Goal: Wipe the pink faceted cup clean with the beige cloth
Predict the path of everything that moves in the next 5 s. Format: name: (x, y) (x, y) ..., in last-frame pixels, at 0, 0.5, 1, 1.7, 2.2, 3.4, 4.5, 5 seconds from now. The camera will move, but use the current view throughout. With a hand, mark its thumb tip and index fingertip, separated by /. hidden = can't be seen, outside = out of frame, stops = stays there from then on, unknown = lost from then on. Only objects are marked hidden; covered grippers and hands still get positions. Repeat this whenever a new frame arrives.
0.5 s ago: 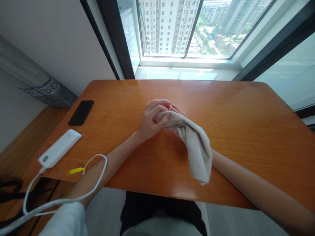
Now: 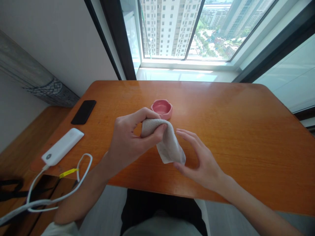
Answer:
beige cloth: (165, 139) (164, 169) (168, 153) (168, 153) (165, 168) (150, 150) (167, 144) (170, 144)
left hand: (164, 126)/(159, 127) (127, 167)/(131, 167) (146, 134)/(149, 127) (155, 152)/(156, 135) (172, 207)/(177, 204) (134, 148)/(129, 148) (164, 146)/(168, 130) (148, 102)/(150, 98)
right hand: (174, 160)/(176, 133) (201, 177)/(192, 172) (197, 141)/(194, 126) (180, 158)/(179, 139) (193, 184)/(187, 166) (158, 135)/(154, 129) (168, 148)/(172, 130) (192, 108)/(199, 100)

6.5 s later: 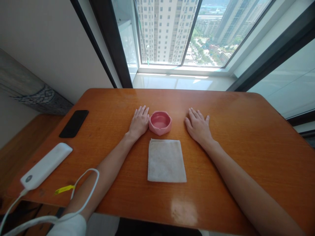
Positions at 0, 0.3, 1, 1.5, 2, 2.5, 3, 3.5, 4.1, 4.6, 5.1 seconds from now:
pink faceted cup: (160, 123) (160, 123) (160, 123) (159, 122) (132, 106) (111, 103) stops
beige cloth: (166, 161) (166, 161) (166, 161) (166, 161) (166, 161) (166, 161) (167, 161) (159, 145) (123, 124) (113, 124) (109, 127)
left hand: (148, 115)/(148, 109) (148, 115)/(148, 109) (148, 120)/(157, 119) (159, 129)/(154, 130) (133, 111)/(131, 113) (115, 107)/(114, 109) (195, 158)/(188, 135) (180, 144)/(177, 128) (138, 114)/(135, 105) (124, 120)/(133, 106) (123, 121)/(127, 106)
right hand: (186, 118)/(187, 109) (163, 134)/(156, 123) (164, 134)/(157, 126) (166, 132)/(160, 118) (169, 130)/(164, 116) (169, 131)/(163, 119) (187, 120)/(182, 114) (189, 120)/(184, 116) (188, 121)/(183, 117) stops

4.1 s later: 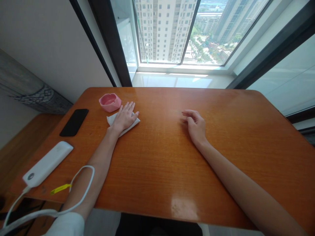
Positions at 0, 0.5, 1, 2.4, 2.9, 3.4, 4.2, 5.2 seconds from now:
beige cloth: (123, 122) (113, 123) (109, 125) (100, 125) stops
left hand: (138, 112)/(134, 103) (124, 118)/(133, 104) (123, 119)/(127, 104) (130, 111)/(133, 107) (131, 111)/(133, 107) (130, 111)/(133, 107) (130, 111)/(133, 107) (117, 106)/(102, 95)
right hand: (188, 118)/(183, 114) (187, 119)/(181, 115) (187, 119)/(181, 115) (171, 124)/(166, 117) stops

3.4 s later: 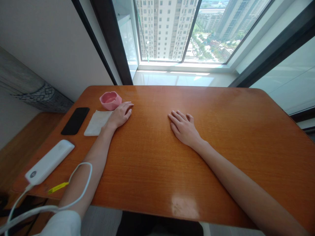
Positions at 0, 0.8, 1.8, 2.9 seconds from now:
pink faceted cup: (111, 100) (111, 100) (111, 100) (157, 117)
left hand: (131, 110)/(134, 106) (131, 109)/(134, 105) (118, 105)/(102, 93) (160, 129)/(156, 108)
right hand: (172, 123)/(167, 116) (172, 123)/(167, 116) (172, 123)/(167, 116) (176, 116)/(173, 109)

